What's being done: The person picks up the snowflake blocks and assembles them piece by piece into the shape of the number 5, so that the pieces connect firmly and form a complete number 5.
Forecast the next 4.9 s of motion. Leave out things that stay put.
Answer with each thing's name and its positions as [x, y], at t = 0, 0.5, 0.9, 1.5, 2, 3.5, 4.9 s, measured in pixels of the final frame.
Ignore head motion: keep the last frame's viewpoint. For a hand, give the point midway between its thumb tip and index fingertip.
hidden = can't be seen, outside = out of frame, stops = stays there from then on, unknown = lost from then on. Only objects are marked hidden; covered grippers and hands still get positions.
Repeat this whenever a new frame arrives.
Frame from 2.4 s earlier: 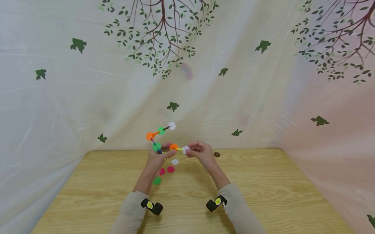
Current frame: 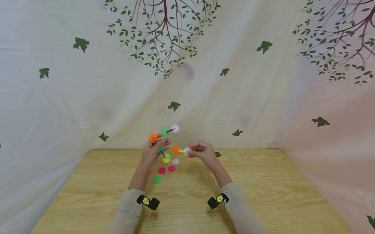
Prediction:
multicolored snowflake block assembly: [165, 150] [170, 160] [169, 176] [163, 185] [163, 184] [159, 183] [161, 181]
pink snowflake block: [171, 168] [171, 168] [171, 168] [171, 168] [171, 168] [173, 169] [183, 157]
left hand: [166, 138] [165, 152] [159, 175] [149, 171] [170, 156] [173, 163] [175, 158]
right hand: [189, 150] [196, 150] [190, 158] [182, 164] [180, 161] [173, 170] [184, 156]

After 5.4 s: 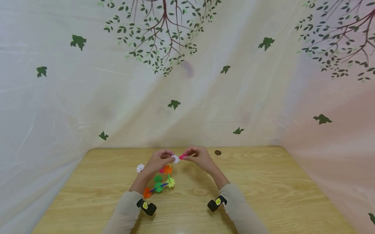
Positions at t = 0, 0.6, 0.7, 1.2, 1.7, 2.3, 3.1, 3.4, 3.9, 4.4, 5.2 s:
multicolored snowflake block assembly: [162, 181] [162, 181] [162, 181] [162, 181] [162, 182] [159, 181] [136, 183] [139, 182] [149, 181] [163, 179] [172, 177]
pink snowflake block: [182, 157] [182, 158] [182, 158] [182, 158] [181, 159] [177, 157] [149, 155] [152, 155] [166, 157] [178, 155] [183, 150]
green snowflake block: [158, 179] [158, 179] [158, 179] [158, 179] [158, 179] [158, 179] [158, 179] [158, 180] [171, 173] [187, 154] [190, 147]
left hand: [176, 157] [176, 158] [176, 158] [177, 157] [176, 158] [171, 156] [146, 154] [149, 154] [162, 156] [174, 154] [179, 151]
right hand: [183, 156] [183, 158] [183, 158] [183, 159] [182, 160] [179, 157] [160, 178] [160, 181] [173, 171] [187, 154] [191, 145]

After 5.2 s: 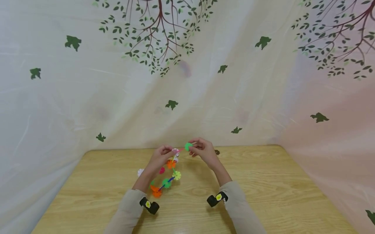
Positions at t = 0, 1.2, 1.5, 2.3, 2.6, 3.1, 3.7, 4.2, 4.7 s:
green snowflake block: [188, 147] [186, 149] [186, 150] [185, 151] stops
right hand: [189, 145] [187, 148] [187, 149] [186, 149] [186, 150] [185, 151] [184, 149] [193, 148] [213, 150]

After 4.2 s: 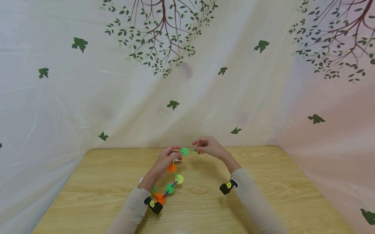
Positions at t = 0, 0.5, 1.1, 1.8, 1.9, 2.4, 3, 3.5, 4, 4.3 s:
green snowflake block: [185, 151] [184, 152] [184, 153] [182, 152] [181, 152] [179, 151] [177, 150] stops
brown snowflake block: hidden hidden [215, 152] [215, 152] [215, 152] [214, 154] [198, 151] [184, 150] stops
right hand: [194, 147] [213, 150] [215, 151] [216, 152] [216, 153] [215, 154] [198, 151] [185, 150] [183, 151] [183, 152]

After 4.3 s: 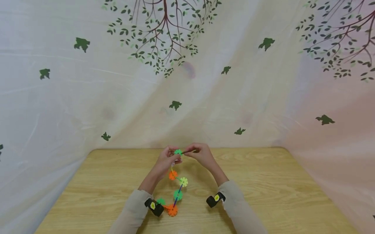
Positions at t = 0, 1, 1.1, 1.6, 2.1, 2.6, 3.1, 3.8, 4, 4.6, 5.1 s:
multicolored snowflake block assembly: [179, 183] [179, 183] [179, 183] [178, 182] [172, 181] [163, 184] [162, 185] [167, 182] [171, 180] [177, 179] [178, 177]
green snowflake block: [178, 152] [178, 151] [178, 151] [174, 151] [165, 151] [160, 152] [159, 153] [164, 150] [168, 149] [175, 147] [175, 146]
brown snowflake block: [185, 152] [184, 152] [184, 152] [181, 151] [171, 151] [167, 154] [166, 154] [172, 150] [175, 149] [182, 147] [182, 146]
pink snowflake block: hidden hidden hidden [164, 169] [164, 169] [164, 169] [164, 170] [174, 169] [178, 166] [188, 151] [189, 146]
left hand: [181, 152] [181, 152] [181, 152] [178, 150] [169, 150] [165, 152] [164, 153] [170, 150] [173, 149] [180, 148] [181, 146]
right hand: [185, 152] [185, 153] [184, 153] [183, 152] [179, 160] [168, 167] [164, 171] [175, 169] [179, 164] [188, 150] [191, 145]

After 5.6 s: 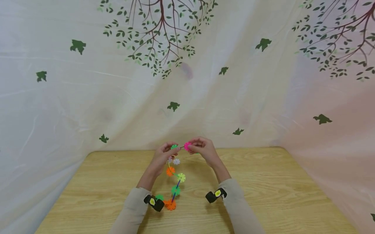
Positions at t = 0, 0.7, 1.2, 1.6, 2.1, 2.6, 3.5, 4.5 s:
green snowflake block: [174, 147] [175, 148] [175, 149] [174, 148] [174, 148] [172, 151] [168, 150] [166, 150]
brown snowflake block: [181, 148] [181, 149] [181, 149] [181, 148] [180, 148] [178, 149] [174, 148] [172, 148]
pink snowflake block: [187, 146] [187, 148] [187, 149] [187, 148] [186, 148] [184, 150] [180, 149] [178, 149]
right hand: [189, 144] [188, 146] [188, 147] [188, 147] [187, 146] [185, 148] [185, 151] [177, 162]

